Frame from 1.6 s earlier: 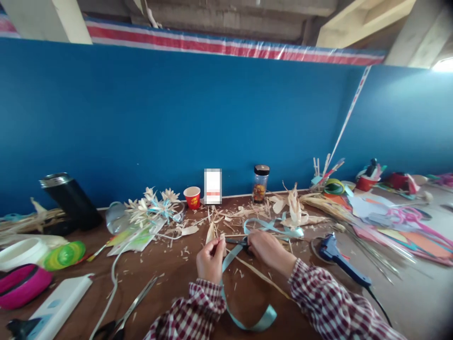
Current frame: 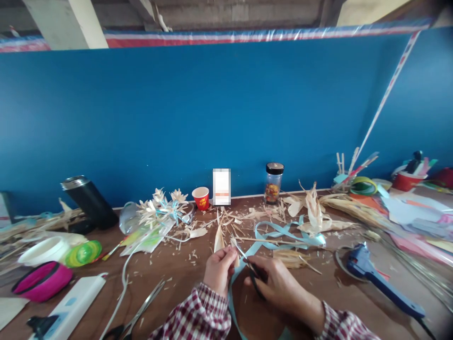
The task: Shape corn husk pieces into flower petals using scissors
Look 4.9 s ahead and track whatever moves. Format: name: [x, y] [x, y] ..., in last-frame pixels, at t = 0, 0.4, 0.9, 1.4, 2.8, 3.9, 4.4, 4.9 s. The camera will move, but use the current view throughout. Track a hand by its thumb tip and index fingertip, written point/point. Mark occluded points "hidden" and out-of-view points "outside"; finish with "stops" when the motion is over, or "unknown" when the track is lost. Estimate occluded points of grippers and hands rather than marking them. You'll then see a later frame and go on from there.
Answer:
small pale corn husk piece: [234, 244] [235, 246] [234, 245] [234, 246] [235, 249] [235, 251] [238, 254] [237, 257]

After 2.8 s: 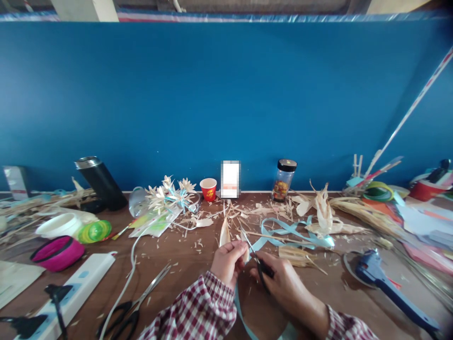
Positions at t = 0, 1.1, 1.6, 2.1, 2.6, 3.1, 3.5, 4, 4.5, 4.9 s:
small black-handled scissors: [256, 258] [258, 260] [259, 260] [260, 262] [261, 261] [261, 261] [276, 252] [263, 261] [268, 259] [267, 244]
small pale corn husk piece: [244, 242] [245, 244] [246, 247] [246, 250] [245, 245] [245, 243] [248, 255] [253, 267] [256, 261] [247, 241]
left hand: [251, 241]/[245, 254] [251, 241]/[246, 254] [252, 243]/[246, 257] [251, 243]/[246, 258] [250, 243]/[242, 259] [251, 243]/[244, 257] [255, 249]/[250, 259] [259, 272]/[262, 280] [257, 260]/[257, 264] [255, 245]/[251, 250]
right hand: [256, 271]/[254, 270] [256, 268]/[257, 272] [257, 269]/[257, 272] [258, 269]/[258, 272] [259, 268]/[260, 274] [261, 265]/[260, 270] [266, 251]/[263, 239] [270, 272]/[257, 261] [261, 261]/[261, 249] [255, 245]/[262, 236]

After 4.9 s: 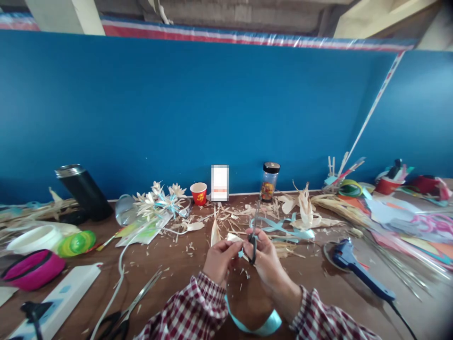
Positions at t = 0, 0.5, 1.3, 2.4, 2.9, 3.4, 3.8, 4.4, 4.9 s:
small black-handled scissors: [254, 240] [249, 237] [243, 252] [237, 256] stops
small pale corn husk piece: [236, 239] [229, 234] [215, 227] stops
left hand: [243, 242]/[240, 247] [237, 237]/[235, 243] [223, 226]/[222, 235] [225, 231]/[224, 237] stops
right hand: [243, 241]/[250, 233] [237, 240]/[246, 233] [237, 256]/[236, 247] [233, 263]/[228, 264] stops

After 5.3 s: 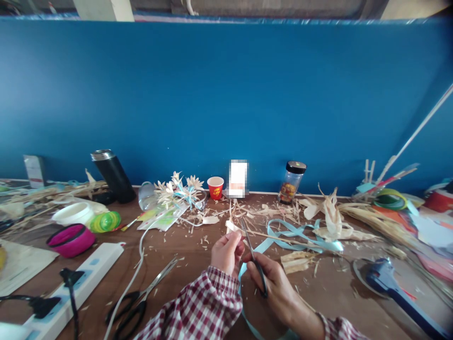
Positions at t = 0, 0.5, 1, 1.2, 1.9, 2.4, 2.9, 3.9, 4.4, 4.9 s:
small black-handled scissors: [253, 257] [254, 257] [256, 258] [257, 258] [258, 259] [257, 259] [256, 257] [263, 249] [275, 242] [274, 244]
small pale corn husk piece: [231, 227] [231, 227] [234, 225] [235, 224] [238, 225] [238, 226] [237, 226] [236, 225] [252, 238] [257, 241]
left hand: [244, 227]/[241, 238] [244, 228]/[241, 237] [244, 229]/[241, 237] [244, 229]/[239, 237] [248, 230]/[245, 237] [248, 230]/[245, 238] [249, 231]/[244, 237] [243, 228]/[242, 235] [259, 243]/[251, 251] [264, 246]/[257, 252]
right hand: [248, 265]/[242, 265] [248, 264]/[243, 265] [251, 265]/[250, 271] [252, 265]/[253, 273] [256, 268]/[249, 264] [254, 268]/[248, 268] [253, 266]/[247, 266] [259, 257]/[254, 258] [264, 253]/[266, 239] [265, 255]/[268, 244]

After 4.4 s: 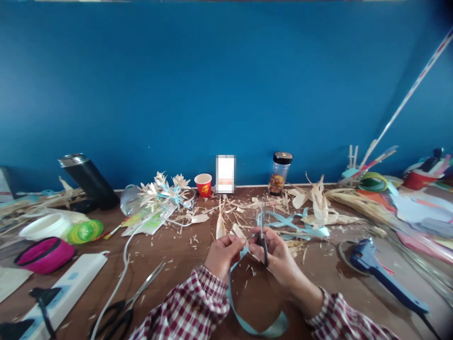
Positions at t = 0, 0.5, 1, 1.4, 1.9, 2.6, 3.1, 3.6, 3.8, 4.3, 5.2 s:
small black-handled scissors: [262, 236] [261, 238] [259, 238] [259, 239] [258, 242] [257, 242] [256, 243] [249, 254] stops
small pale corn husk piece: [239, 233] [244, 237] [242, 235] [241, 235] [241, 236] [243, 236] [242, 237] [232, 233] [235, 234] [238, 238] [238, 242]
left hand: [246, 238]/[239, 247] [250, 240]/[244, 247] [246, 236]/[241, 239] [247, 236]/[241, 239] [244, 238]/[241, 237] [245, 236]/[242, 239] [246, 237]/[240, 238] [232, 226]/[234, 234] [236, 228]/[236, 238] [239, 231]/[238, 239] [240, 232]/[237, 239]
right hand: [250, 248]/[253, 233] [251, 250]/[255, 238] [247, 250]/[253, 238] [247, 249]/[252, 239] [246, 252]/[252, 239] [244, 251]/[252, 239] [243, 250]/[251, 239] [241, 260]/[239, 254] [240, 262]/[239, 260] stops

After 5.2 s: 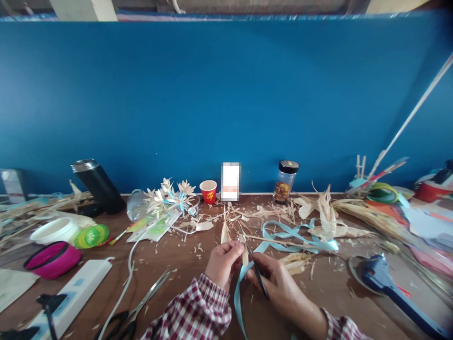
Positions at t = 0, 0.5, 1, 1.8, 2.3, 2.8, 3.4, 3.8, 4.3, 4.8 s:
small black-handled scissors: [255, 267] [256, 266] [255, 266] [256, 267] [256, 267] [255, 267] [265, 261] [249, 267] [275, 246] [271, 248]
small pale corn husk piece: [244, 254] [244, 253] [243, 251] [244, 253] [244, 253] [241, 254] [246, 274] [246, 271] [251, 248] [248, 247]
left hand: [247, 243]/[243, 251] [247, 243]/[243, 250] [246, 243]/[242, 251] [247, 245]/[244, 253] [249, 245]/[245, 253] [244, 247]/[240, 252] [253, 267]/[249, 272] [246, 276]/[252, 283] [256, 252]/[242, 229] [257, 254]/[256, 256]
right hand: [247, 275]/[248, 274] [248, 275]/[251, 277] [247, 274]/[252, 278] [246, 276]/[246, 273] [247, 273]/[246, 272] [247, 274]/[246, 271] [252, 268]/[255, 252] [264, 281]/[250, 269] [262, 251]/[267, 242] [256, 254]/[264, 243]

